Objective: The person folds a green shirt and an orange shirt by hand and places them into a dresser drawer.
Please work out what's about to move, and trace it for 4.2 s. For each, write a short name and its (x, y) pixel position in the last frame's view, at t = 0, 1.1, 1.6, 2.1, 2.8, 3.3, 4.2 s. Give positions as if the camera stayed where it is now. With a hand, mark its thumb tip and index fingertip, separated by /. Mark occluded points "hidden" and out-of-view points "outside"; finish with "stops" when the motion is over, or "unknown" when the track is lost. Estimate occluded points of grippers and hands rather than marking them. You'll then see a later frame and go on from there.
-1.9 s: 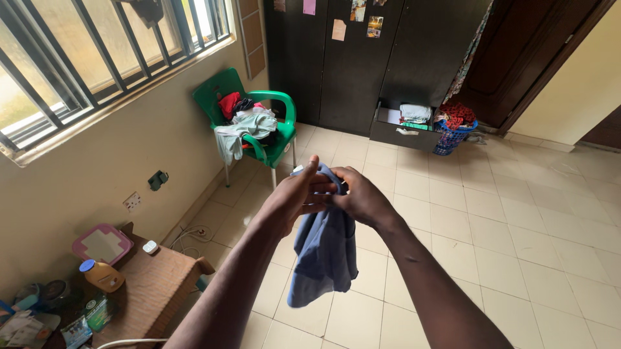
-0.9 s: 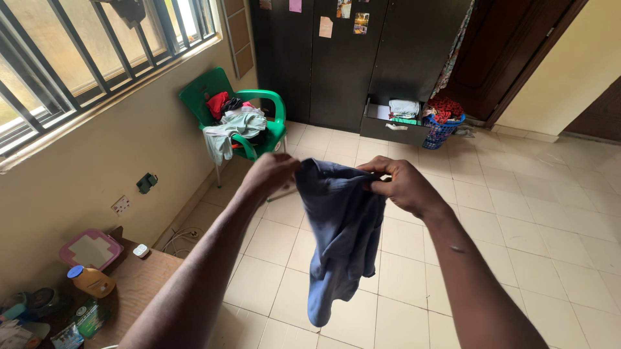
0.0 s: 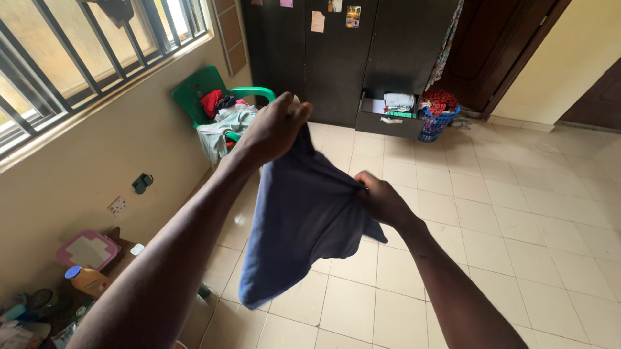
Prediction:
blue-gray shirt: (303, 215) (333, 209) (319, 220) (312, 223) (344, 207) (322, 230) (318, 228)
left hand: (311, 106)/(297, 111) (304, 145)/(310, 164) (328, 137)/(325, 157) (324, 132)/(310, 167) (313, 192)/(319, 196) (301, 153)/(308, 161) (290, 152)/(299, 155)
right hand: (356, 192)/(355, 191) (361, 143)/(374, 160) (334, 142)/(324, 163) (330, 174)/(316, 159) (389, 130)/(372, 125) (384, 168)/(350, 176) (353, 173)/(329, 180)

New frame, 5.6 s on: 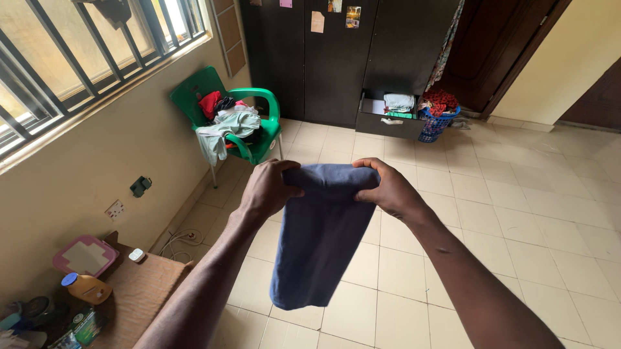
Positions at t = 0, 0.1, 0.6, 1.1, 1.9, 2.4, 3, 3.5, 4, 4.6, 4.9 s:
blue-gray shirt: (320, 233) (318, 230) (327, 206) (320, 204) (318, 205) (319, 211) (316, 223) (311, 216) (314, 218) (324, 258) (338, 239)
left hand: (302, 194)/(298, 164) (304, 186)/(295, 163) (290, 179)/(288, 153) (296, 168)/(282, 146) (266, 158)/(298, 173) (298, 196)/(292, 174) (298, 201)/(295, 175) (296, 187)/(286, 173) (295, 191)/(287, 189) (314, 196)/(304, 173) (301, 214)/(308, 192)
right hand: (354, 201)/(351, 169) (354, 196)/(353, 165) (356, 181)/(356, 157) (353, 170)/(359, 155) (359, 163)/(348, 162) (346, 193)/(347, 174) (341, 218)/(339, 181) (350, 190)/(350, 174) (353, 195)/(355, 186) (317, 209)/(316, 204) (334, 217)/(330, 206)

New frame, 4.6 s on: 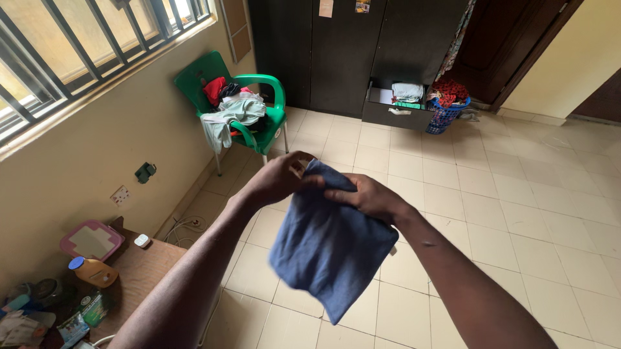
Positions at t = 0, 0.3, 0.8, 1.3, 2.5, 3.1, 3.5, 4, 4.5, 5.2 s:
blue-gray shirt: (332, 246) (346, 228) (350, 214) (343, 197) (355, 239) (407, 210) (418, 178) (406, 151) (399, 139) (421, 96)
left hand: (322, 183)/(312, 159) (308, 202)/(316, 179) (306, 193)/(301, 202) (290, 187)/(307, 193) (360, 211)/(358, 200) (374, 215)/(366, 199) (367, 146)/(389, 156) (385, 132)/(380, 135) (380, 118)/(379, 124) (404, 79)/(398, 85)
right hand: (326, 196)/(324, 191) (343, 205)/(338, 194) (356, 178)/(351, 185) (361, 162)/(346, 170) (381, 226)/(370, 198) (425, 180)/(415, 180) (450, 151)/(434, 161) (432, 140)/(428, 148) (418, 134)/(424, 142) (441, 84)/(440, 95)

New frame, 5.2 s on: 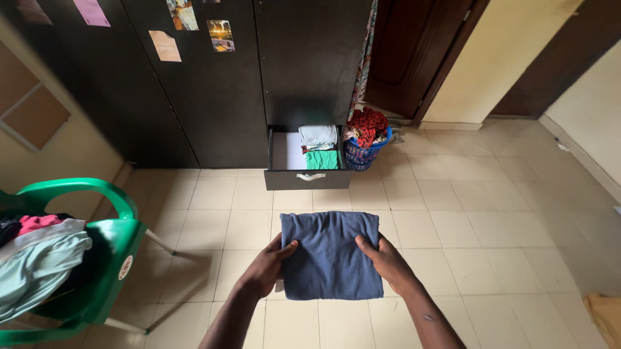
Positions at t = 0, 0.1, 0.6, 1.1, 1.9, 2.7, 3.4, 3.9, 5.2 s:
blue-gray shirt: (331, 256) (337, 246) (336, 210) (331, 172) (321, 155) (317, 151) (324, 159) (321, 152) hidden
left hand: (295, 242)/(292, 232) (300, 228)/(298, 221) (309, 190)/(307, 190) (308, 156)/(306, 160) (307, 155)/(303, 158) (321, 168)/(322, 178) (312, 176)/(313, 166) (328, 169)/(313, 161) (239, 131)/(229, 138)
right hand: (358, 240)/(361, 238) (361, 226)/(363, 226) (359, 189)/(361, 194) (350, 160)/(353, 165) (337, 149)/(341, 144) (323, 142)/(322, 135) (325, 176)/(327, 157) (324, 157)/(327, 151) (289, 54)/(273, 64)

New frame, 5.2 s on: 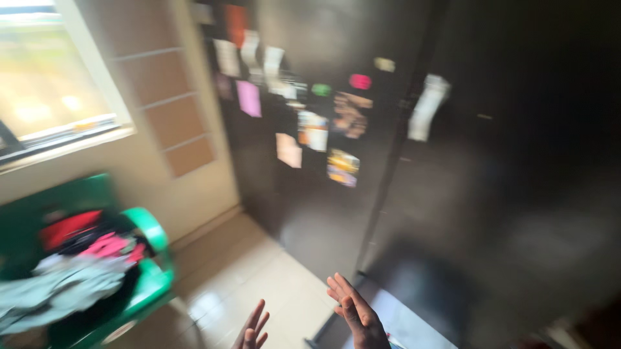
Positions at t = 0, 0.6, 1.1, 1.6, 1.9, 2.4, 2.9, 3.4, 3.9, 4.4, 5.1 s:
left hand: (249, 325)/(259, 301) outside unknown
right hand: (350, 301)/(340, 279) outside outside unknown

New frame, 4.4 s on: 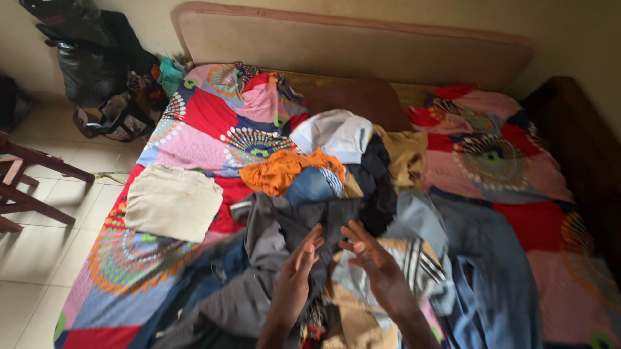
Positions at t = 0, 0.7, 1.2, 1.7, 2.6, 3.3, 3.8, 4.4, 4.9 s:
orange printed T-shirt: (281, 172) (281, 172) (308, 193) (323, 223) outside outside outside outside outside
left hand: (307, 246)/(317, 229) (286, 178)/(293, 182) (303, 223)/(310, 233) (328, 202)/(332, 204) outside unknown
right hand: (359, 246)/(353, 224) (322, 205)/(323, 199) (338, 188)/(313, 193) (382, 208)/(368, 201) outside outside outside unknown

